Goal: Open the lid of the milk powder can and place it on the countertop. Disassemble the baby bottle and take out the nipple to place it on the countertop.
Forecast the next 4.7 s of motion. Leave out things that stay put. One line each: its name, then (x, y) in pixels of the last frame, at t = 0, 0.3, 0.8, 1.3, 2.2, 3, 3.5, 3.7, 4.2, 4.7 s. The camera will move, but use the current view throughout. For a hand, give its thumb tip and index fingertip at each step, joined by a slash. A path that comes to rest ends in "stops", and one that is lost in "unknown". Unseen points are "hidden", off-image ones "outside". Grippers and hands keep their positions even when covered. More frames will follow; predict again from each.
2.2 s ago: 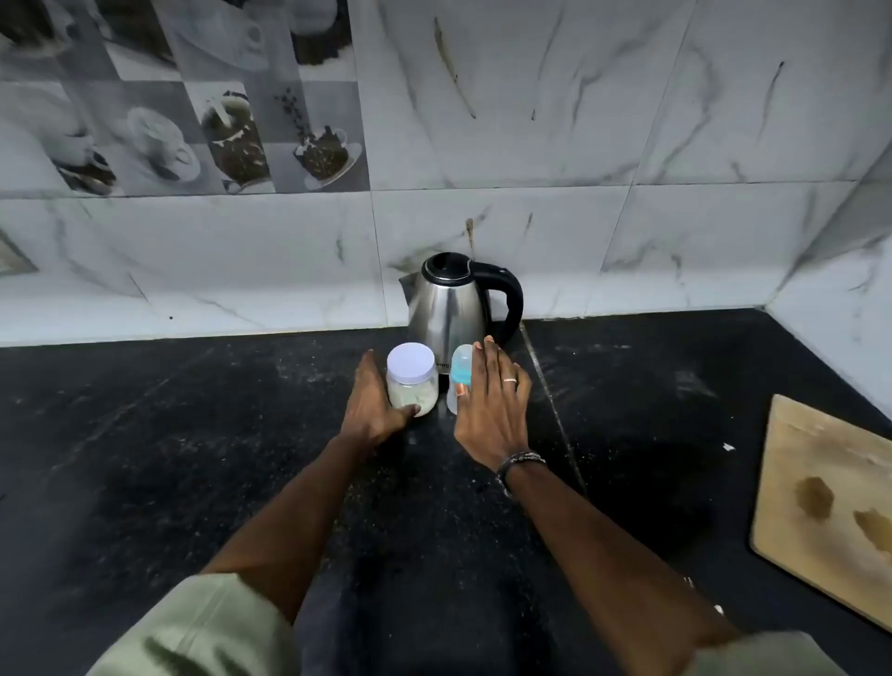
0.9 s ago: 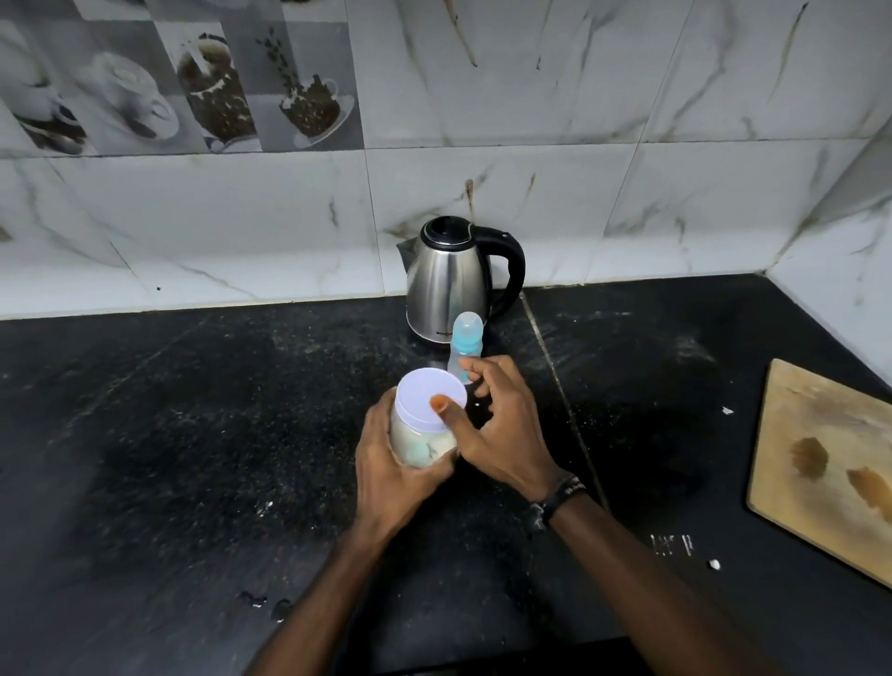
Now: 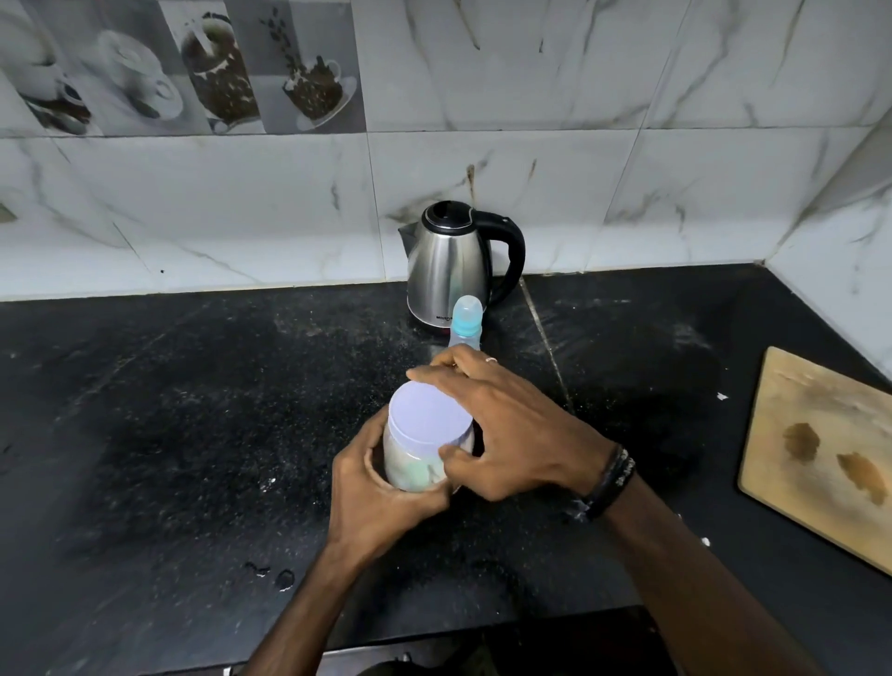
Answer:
clear milk powder jar: (420, 459) (409, 464) (410, 465) (404, 463) (365, 447) (346, 475) (344, 467) stops
lavender jar lid: (429, 415) (418, 416) (424, 422) (413, 425) (452, 442) (418, 477) stops
mint green measuring scoop: hidden hidden hidden hidden (377, 433) (356, 462) stops
left hand: (449, 483)/(415, 406) (447, 484)/(413, 408) (453, 489)/(421, 416) (448, 478)/(410, 408) (402, 479)/(351, 418) (382, 502)/(332, 447) (381, 478)/(282, 411) (402, 444)/(304, 382) (466, 374)/(398, 326) (479, 338)/(443, 311)
right hand: (432, 454)/(412, 368) (399, 439)/(409, 380) (414, 447)/(401, 392) (417, 455)/(382, 398) (453, 476)/(471, 463) (422, 506)/(428, 489) (431, 472)/(436, 461) (453, 454)/(450, 446) (490, 412)/(484, 404) (477, 325)/(493, 306)

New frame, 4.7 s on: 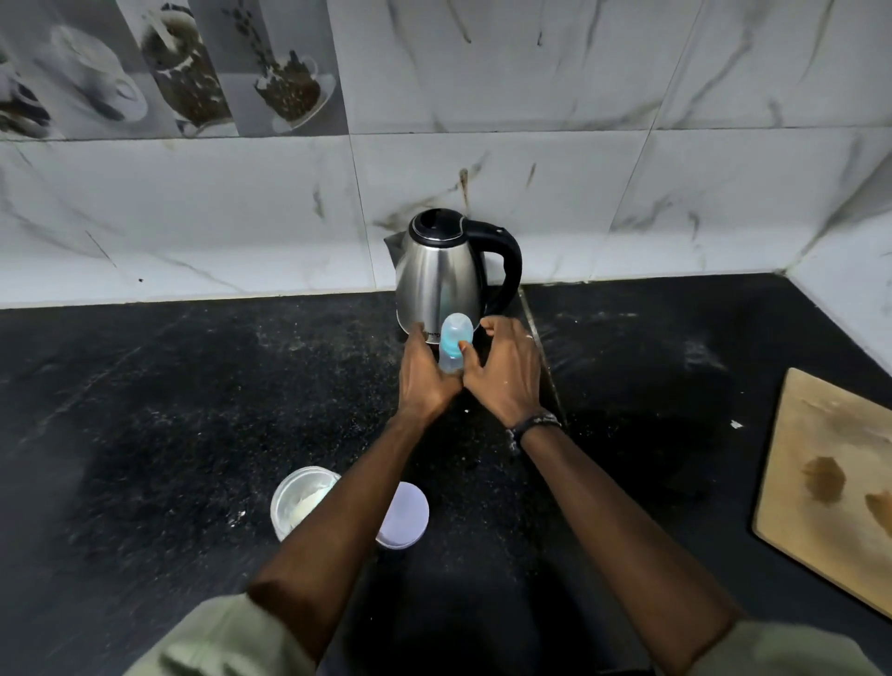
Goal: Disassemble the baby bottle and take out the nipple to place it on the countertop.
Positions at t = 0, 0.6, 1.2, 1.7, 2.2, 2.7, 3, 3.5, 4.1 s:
clear baby bottle body: (450, 361) (447, 356) (454, 417) (442, 521) (434, 550) (432, 551) (432, 554) (433, 548) (423, 541)
clear bottle cap: (457, 328) (455, 325) (466, 371) (459, 477) (437, 530) (504, 455) (510, 463) (512, 470) (512, 470)
nipple with turquoise ring: (453, 346) (455, 341) (459, 394) (448, 490) (445, 516) (441, 512) (438, 511) (437, 504) (437, 490)
left hand: (468, 361)/(430, 330) (463, 357)/(448, 345) (488, 419)/(467, 392) (471, 516)/(443, 504) (464, 562)/(452, 534) (462, 557)/(445, 524) (465, 556)/(442, 518) (463, 549)/(441, 516) (455, 541)/(429, 514)
right hand: (465, 348)/(483, 327) (443, 334)/(464, 315) (449, 376)/(471, 352) (428, 483)/(478, 464) (438, 516)/(445, 469) (497, 449)/(518, 409) (509, 461)/(529, 423) (504, 475)/(541, 422) (399, 520)/(460, 499)

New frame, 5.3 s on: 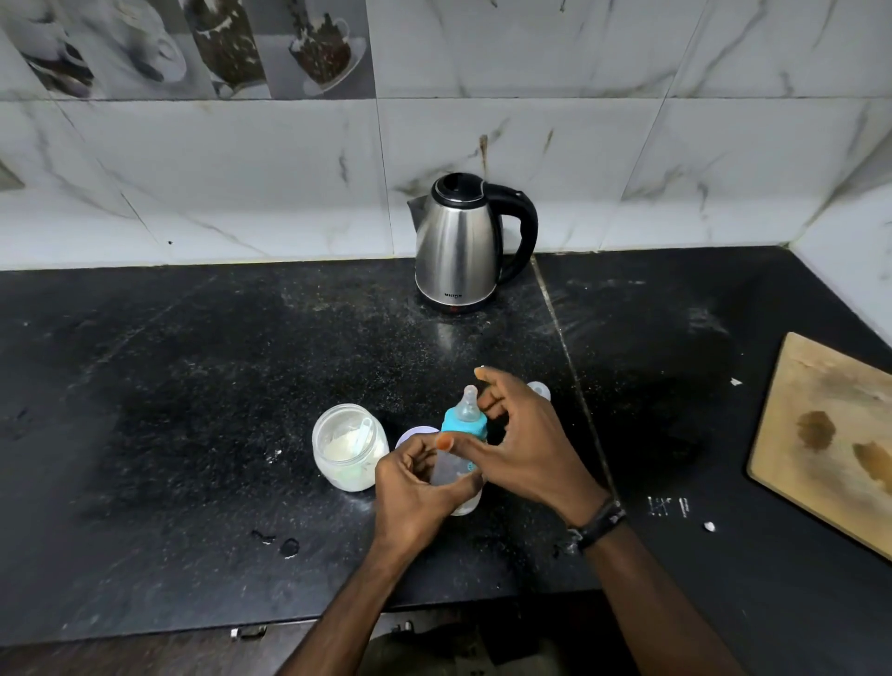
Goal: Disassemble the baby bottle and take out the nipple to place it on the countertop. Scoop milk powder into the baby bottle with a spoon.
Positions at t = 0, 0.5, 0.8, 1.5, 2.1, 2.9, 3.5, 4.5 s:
clear baby bottle body: (454, 471) (452, 473) (452, 470) (449, 477) (458, 467) (463, 476) (500, 464) (470, 468)
nipple with turquoise ring: (466, 420) (469, 425) (467, 428) (470, 430) (519, 410) (551, 453) stops
left hand: (484, 470)/(461, 441) (478, 477)/(460, 443) (487, 474)/(461, 444) (475, 483)/(456, 447) (485, 480)/(460, 443) (482, 492)/(456, 455) (520, 479)/(488, 442) (415, 434)/(324, 385)
right hand: (438, 440)/(470, 368) (437, 449)/(481, 365) (456, 455)/(477, 372) (432, 451)/(493, 369) (514, 431)/(545, 367) (546, 474)/(567, 412) (542, 465)/(575, 406) (440, 377)/(436, 372)

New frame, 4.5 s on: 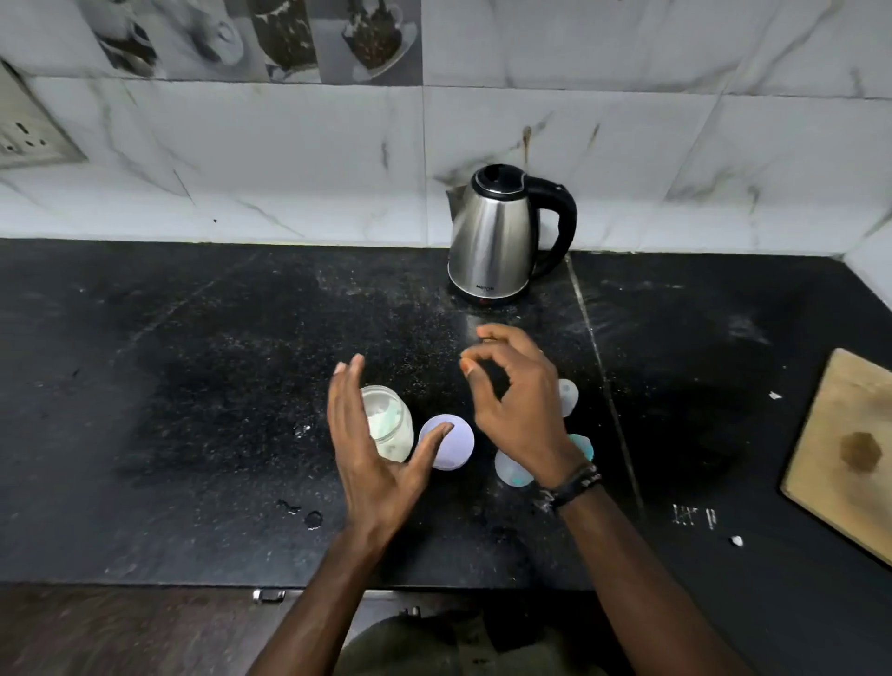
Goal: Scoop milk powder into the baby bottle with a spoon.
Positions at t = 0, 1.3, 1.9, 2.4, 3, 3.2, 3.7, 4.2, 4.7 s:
mint green measuring scoop: (389, 415) (375, 436) (385, 438) (384, 438) (391, 417) (396, 418) (398, 412) (483, 380) (562, 408)
left hand: (443, 419)/(358, 363) (403, 449)/(352, 396) (415, 452)/(359, 400) (414, 455)/(360, 405) (413, 455)/(357, 410) (412, 456)/(359, 410) (419, 456)/(330, 404) (491, 448)/(395, 385) (554, 488)/(499, 419)
right hand: (471, 365)/(467, 360) (375, 426)/(393, 410) (389, 425)/(400, 417) (393, 423)/(406, 430) (423, 400)/(441, 425) (432, 399)/(457, 423) (438, 395)/(463, 425) (527, 377)/(514, 387) (605, 409)/(599, 417)

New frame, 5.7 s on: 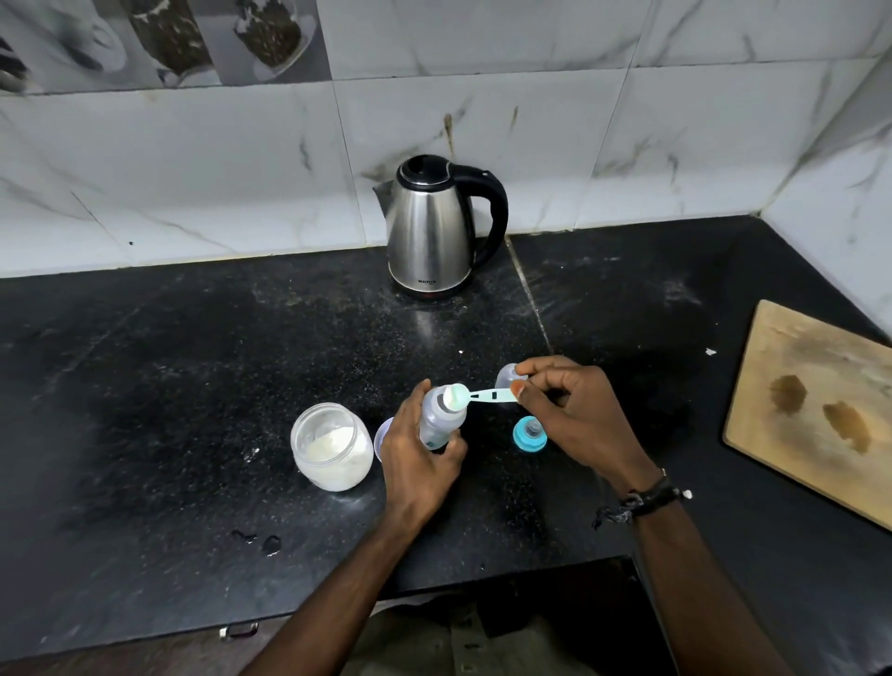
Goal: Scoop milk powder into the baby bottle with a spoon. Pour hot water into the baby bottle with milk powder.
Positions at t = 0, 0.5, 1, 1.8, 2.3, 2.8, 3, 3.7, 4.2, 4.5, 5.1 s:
clear baby bottle body: (440, 418) (443, 416) (445, 419) (455, 422) (472, 427) (479, 434) stops
mint green measuring scoop: (477, 396) (451, 405) (456, 405) (467, 402) (502, 379) (502, 381) (501, 378) (387, 370) (326, 445) (338, 451) (338, 451)
left hand: (456, 435)/(424, 383) (457, 433)/(424, 382) (463, 435)/(432, 384) (469, 435)/(444, 394) (490, 439)/(471, 397) (493, 448)/(475, 409) (498, 452)/(476, 405) (369, 433)/(289, 390) (359, 461)/(295, 414) (357, 455)/(289, 414) (501, 455)/(437, 379)
right hand: (515, 388)/(514, 397) (461, 407)/(475, 418) (460, 416)/(478, 429) (482, 384)/(497, 395) (542, 351)/(539, 358) (542, 349)/(539, 367) (541, 348)/(536, 366) (425, 333)/(427, 356) (326, 427)/(334, 410) (319, 387)/(335, 399) (489, 272)/(476, 276)

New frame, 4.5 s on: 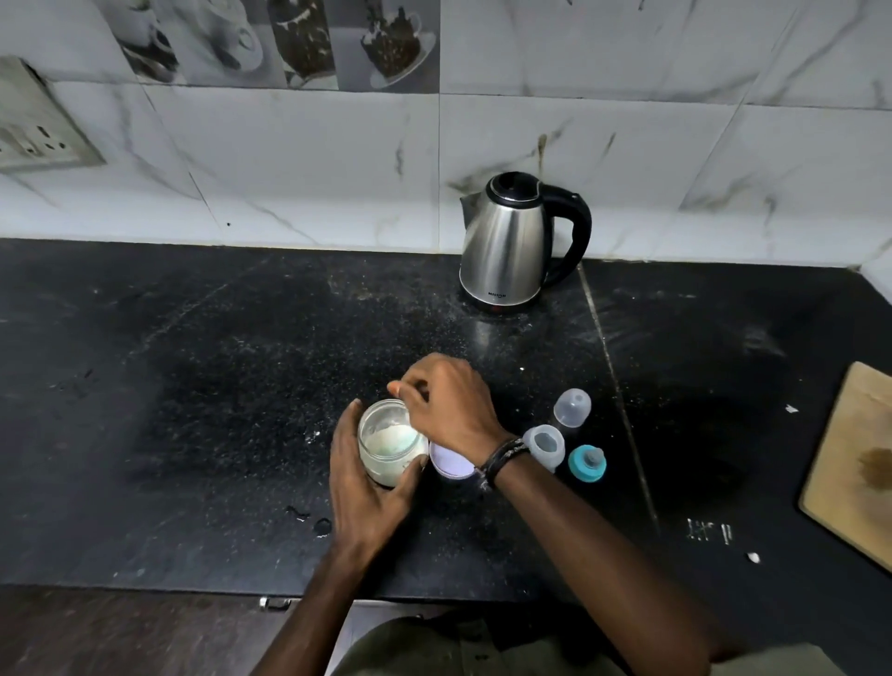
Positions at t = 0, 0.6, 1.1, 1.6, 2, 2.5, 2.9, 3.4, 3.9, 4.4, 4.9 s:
clear baby bottle body: (542, 449) (542, 449) (539, 439) (527, 392) (521, 380) (515, 375) (526, 392) (526, 399) (515, 414) (510, 423) (512, 428)
steel electric kettle: (507, 243) (507, 243) (507, 243) (506, 243) (505, 244) (517, 257) (556, 263) (600, 296) (603, 320) (605, 330) (613, 333)
left hand: (421, 455)/(359, 404) (563, 480)/(504, 393) (554, 456)/(540, 418) (538, 405)/(525, 374) (533, 393)/(520, 363) (530, 388)/(516, 353) (544, 406)/(526, 374) (547, 415)/(523, 376) (534, 428)/(513, 391) (532, 438)/(509, 397) (534, 444)/(509, 396)
right hand: (394, 383)/(405, 397) (571, 295)/(559, 297) (591, 241)/(571, 257) (588, 180)/(577, 215) (580, 188)/(578, 221) (597, 204)/(585, 223) (651, 184)/(663, 207) (681, 183)/(704, 204) (661, 197)/(690, 219) (665, 206)/(689, 228) (672, 212)/(679, 245)

